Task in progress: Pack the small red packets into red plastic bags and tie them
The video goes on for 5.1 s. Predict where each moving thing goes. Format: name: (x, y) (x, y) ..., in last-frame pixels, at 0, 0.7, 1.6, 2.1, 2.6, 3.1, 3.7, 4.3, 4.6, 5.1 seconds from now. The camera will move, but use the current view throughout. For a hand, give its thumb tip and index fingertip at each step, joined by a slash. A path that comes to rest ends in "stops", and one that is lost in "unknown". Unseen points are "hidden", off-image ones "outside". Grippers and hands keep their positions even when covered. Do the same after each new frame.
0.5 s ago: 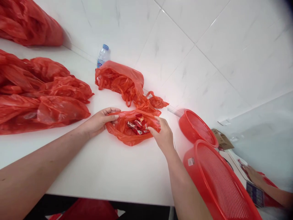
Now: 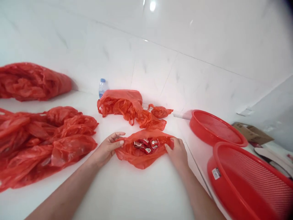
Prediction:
red plastic bag with small red packets: (144, 149) (149, 145) (172, 167) (164, 167) (161, 147) (150, 145) (151, 151) (155, 156) (158, 154) (154, 154)
left hand: (125, 142)/(125, 134) (127, 149)/(123, 145) (148, 123)/(138, 108) (144, 166)/(138, 140) (145, 133)/(146, 132) (137, 130)/(141, 130) (141, 132)/(142, 133) (152, 142)/(151, 139) (153, 145)/(149, 127) (145, 138)/(147, 141)
right hand: (168, 144)/(170, 139) (180, 142)/(179, 135) (214, 139)/(198, 129) (183, 167)/(177, 143) (185, 136)/(181, 135) (160, 132)/(164, 139) (159, 136)/(160, 144) (154, 139)/(153, 141) (155, 134)/(153, 137) (159, 134)/(154, 143)

